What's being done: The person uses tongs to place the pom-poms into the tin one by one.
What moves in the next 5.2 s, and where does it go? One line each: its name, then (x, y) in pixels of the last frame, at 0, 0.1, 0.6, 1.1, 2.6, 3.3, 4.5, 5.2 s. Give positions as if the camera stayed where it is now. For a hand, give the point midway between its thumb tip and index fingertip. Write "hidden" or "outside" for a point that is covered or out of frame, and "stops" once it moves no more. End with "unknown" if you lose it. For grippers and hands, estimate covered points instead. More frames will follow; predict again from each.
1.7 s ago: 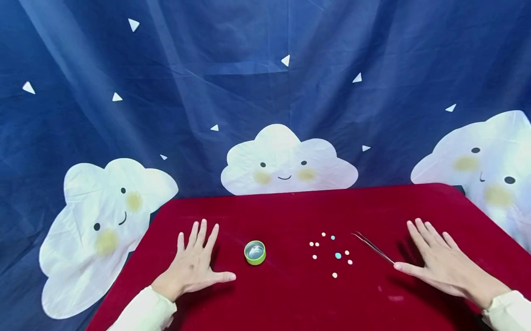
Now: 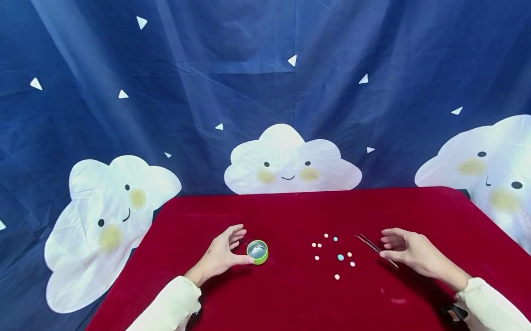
metal tweezers: (377, 251) (377, 251) (377, 248) (376, 248) (361, 236) (359, 232) (355, 229) (337, 227)
small light blue pom-pom: (335, 239) (335, 239) (335, 239) (335, 239) (335, 239) (335, 239) (334, 235) (314, 234)
left hand: (247, 243) (248, 243) (253, 245) (253, 247) stops
right hand: (381, 247) (380, 247) (377, 249) (377, 251) (366, 239) (359, 233) (358, 230) (339, 229)

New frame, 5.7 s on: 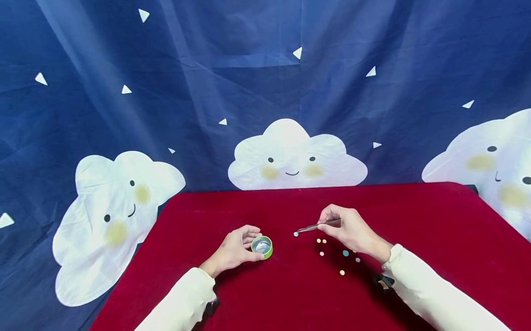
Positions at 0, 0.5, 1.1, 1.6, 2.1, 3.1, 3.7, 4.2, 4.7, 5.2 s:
metal tweezers: (318, 226) (297, 229) (287, 236) (293, 235) (320, 227) (345, 234) (344, 235) (344, 234) (340, 230) (327, 227)
small light blue pom-pom: (295, 234) (277, 238) (268, 246) hidden hidden hidden hidden hidden hidden hidden
cream pom-pom: (324, 241) (324, 241) (324, 241) (324, 241) (324, 241) (324, 241) (324, 241) (324, 239) (320, 236) (307, 234)
right hand: (319, 227) (297, 231) (286, 236) (293, 237) (321, 229) (347, 236) (346, 238) (346, 237) (342, 233) (330, 230)

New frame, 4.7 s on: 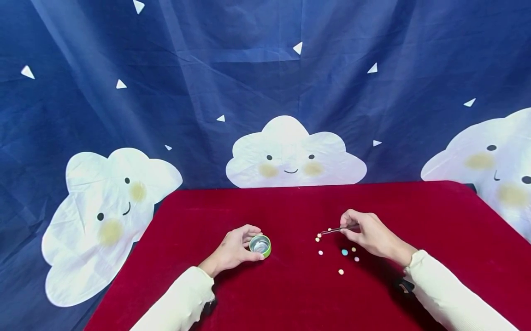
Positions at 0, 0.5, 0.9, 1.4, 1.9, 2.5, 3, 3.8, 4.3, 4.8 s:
metal tweezers: (339, 229) (326, 226) (315, 225) (294, 229) (284, 236) (296, 228) (318, 222) (335, 223) (342, 225) (339, 230)
cream pom-pom: (319, 235) (306, 233) (294, 233) (274, 237) (266, 246) (261, 250) stops
right hand: (341, 233) (329, 229) (316, 227) (295, 231) (285, 238) (297, 232) (320, 227) (340, 231) (344, 231) (339, 235)

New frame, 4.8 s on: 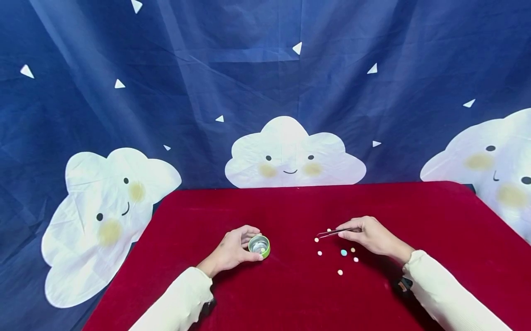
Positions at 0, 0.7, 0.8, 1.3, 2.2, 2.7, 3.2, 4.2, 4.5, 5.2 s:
metal tweezers: (339, 231) (338, 231) (337, 230) (326, 226) (294, 227) (285, 231) (284, 236) (312, 230) (320, 230) (337, 237)
cream pom-pom: (316, 240) (317, 238) (316, 238) (305, 234) (274, 237) (265, 242) (266, 248) hidden hidden hidden
right hand: (339, 236) (337, 236) (336, 235) (326, 231) (294, 232) (284, 236) (284, 241) (311, 234) (320, 235) (336, 243)

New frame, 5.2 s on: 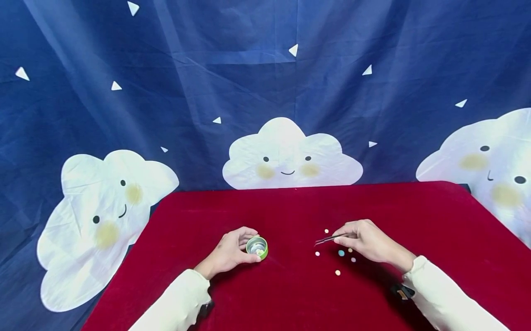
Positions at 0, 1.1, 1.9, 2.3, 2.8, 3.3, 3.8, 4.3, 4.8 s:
metal tweezers: (334, 237) (337, 244) (325, 235) (315, 230) (296, 226) (283, 230) (281, 235) (289, 231) (306, 232)
pale pinkish-white pom-pom: (317, 254) (315, 253) (304, 245) (293, 239) (276, 237) (264, 241) (262, 247) hidden hidden
right hand: (334, 243) (336, 250) (325, 240) (314, 235) (295, 232) (282, 234) (281, 238) (288, 236) (306, 237)

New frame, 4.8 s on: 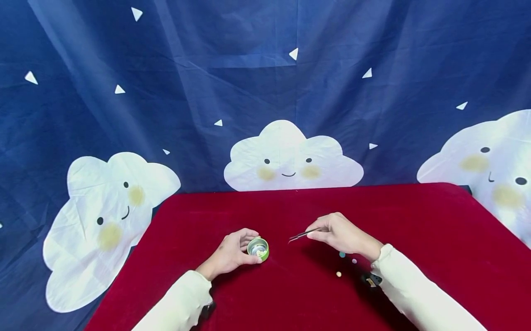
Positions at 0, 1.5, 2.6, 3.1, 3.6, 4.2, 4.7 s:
metal tweezers: (307, 234) (358, 250) (357, 256) (338, 242) (319, 236) (296, 232) (287, 232)
cream pom-pom: (339, 274) (339, 274) (335, 267) (317, 252) (299, 246) (277, 241) (268, 242)
right hand: (307, 238) (358, 257) (357, 261) (339, 247) (319, 241) (297, 236) (286, 236)

